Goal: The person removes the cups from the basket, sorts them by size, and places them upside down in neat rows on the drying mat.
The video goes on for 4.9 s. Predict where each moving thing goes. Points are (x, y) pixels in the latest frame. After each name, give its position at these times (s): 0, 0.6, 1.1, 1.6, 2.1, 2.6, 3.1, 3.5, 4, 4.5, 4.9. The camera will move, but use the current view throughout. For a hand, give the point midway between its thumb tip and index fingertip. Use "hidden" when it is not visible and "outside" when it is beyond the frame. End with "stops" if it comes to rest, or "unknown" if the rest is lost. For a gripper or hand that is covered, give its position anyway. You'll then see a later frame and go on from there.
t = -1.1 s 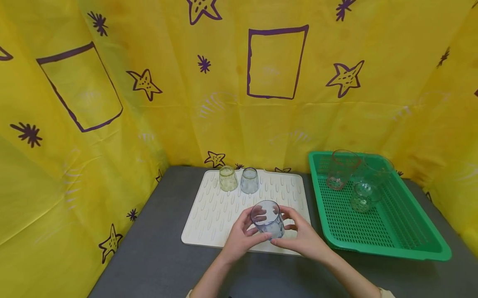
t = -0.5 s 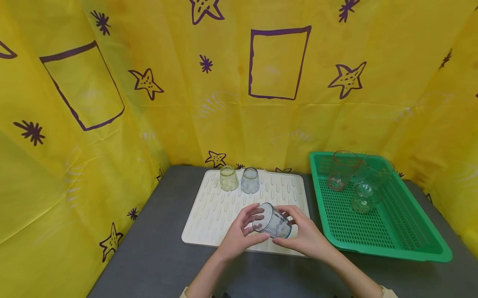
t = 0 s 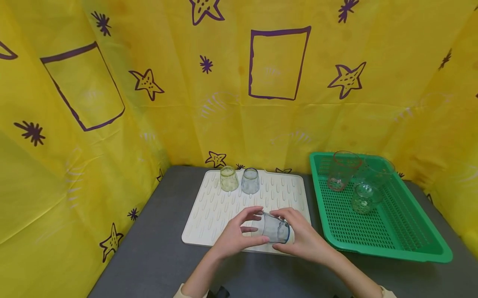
small blue-gray glass: (274, 228) (273, 223) (272, 223) (270, 220) (273, 207) (276, 194) (276, 188) (274, 185) (273, 183) stops
left hand: (263, 223) (258, 219) (257, 219) (252, 217) (222, 210) (198, 214) (194, 218) stops
right hand: (270, 233) (271, 223) (270, 224) (268, 220) (273, 207) (276, 194) (278, 186) (275, 182) (272, 180) stops

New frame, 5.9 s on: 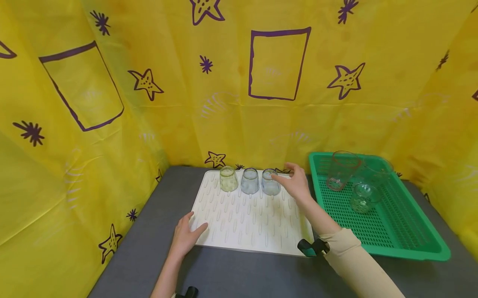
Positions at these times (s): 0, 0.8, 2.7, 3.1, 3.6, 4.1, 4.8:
small pale green glass: (363, 197) (363, 197) hidden (358, 192) (351, 191) (321, 197) (285, 213)
left hand: (195, 220) (195, 221) (195, 221) (195, 221) (195, 219) (215, 212) (259, 219)
right hand: (279, 170) (348, 172) unknown

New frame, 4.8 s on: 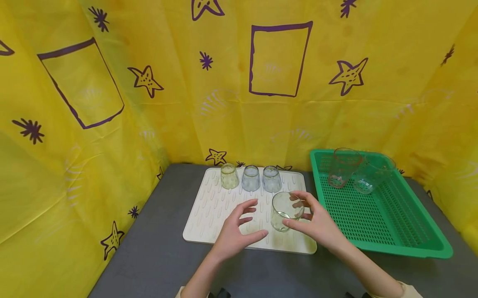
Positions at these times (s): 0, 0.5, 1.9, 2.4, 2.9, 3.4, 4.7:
small pale green glass: (285, 211) (276, 215) (268, 212) (272, 218) (271, 217) (271, 214) (296, 185)
left hand: (259, 217) (269, 216) (260, 210) (260, 212) (258, 213) (257, 211) (195, 211)
right hand: (285, 208) (273, 215) (269, 218) (271, 223) (270, 219) (272, 215) (295, 184)

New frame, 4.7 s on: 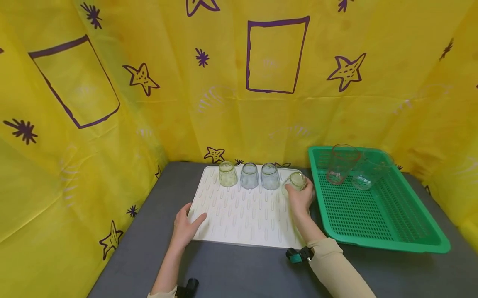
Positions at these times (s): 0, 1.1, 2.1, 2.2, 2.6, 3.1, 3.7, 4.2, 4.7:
right hand: (294, 182) (293, 176) (296, 167) (303, 164) (341, 151) (380, 147) (387, 157) (385, 161) (382, 160)

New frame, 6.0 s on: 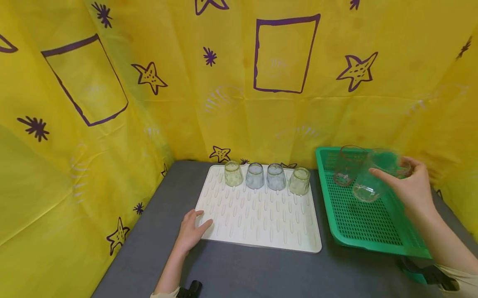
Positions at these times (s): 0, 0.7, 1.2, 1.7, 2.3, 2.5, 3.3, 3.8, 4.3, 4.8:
tall clear glass: (376, 175) (336, 189) (309, 204) (288, 216) (277, 224) (277, 226) (274, 218) (274, 220) (278, 229) (278, 230)
right hand: (389, 164) (340, 177) (308, 194) (288, 207) (276, 218) (274, 219) (277, 226) (277, 228) (279, 235) (280, 231)

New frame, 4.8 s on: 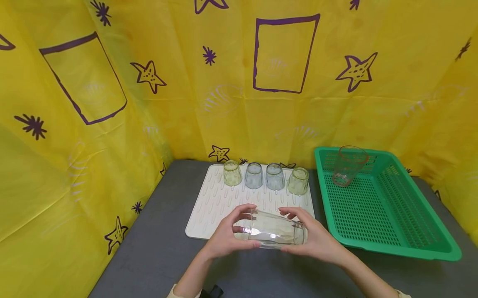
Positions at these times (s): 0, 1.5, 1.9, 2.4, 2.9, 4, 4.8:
tall clear glass: (276, 230) (262, 217) (249, 201) (227, 196) (222, 195) stops
left hand: (255, 226) (231, 212) (200, 208) (198, 217) (199, 218) stops
right hand: (278, 231) (272, 217) (254, 198) (227, 191) (218, 188) (220, 183) (315, 145)

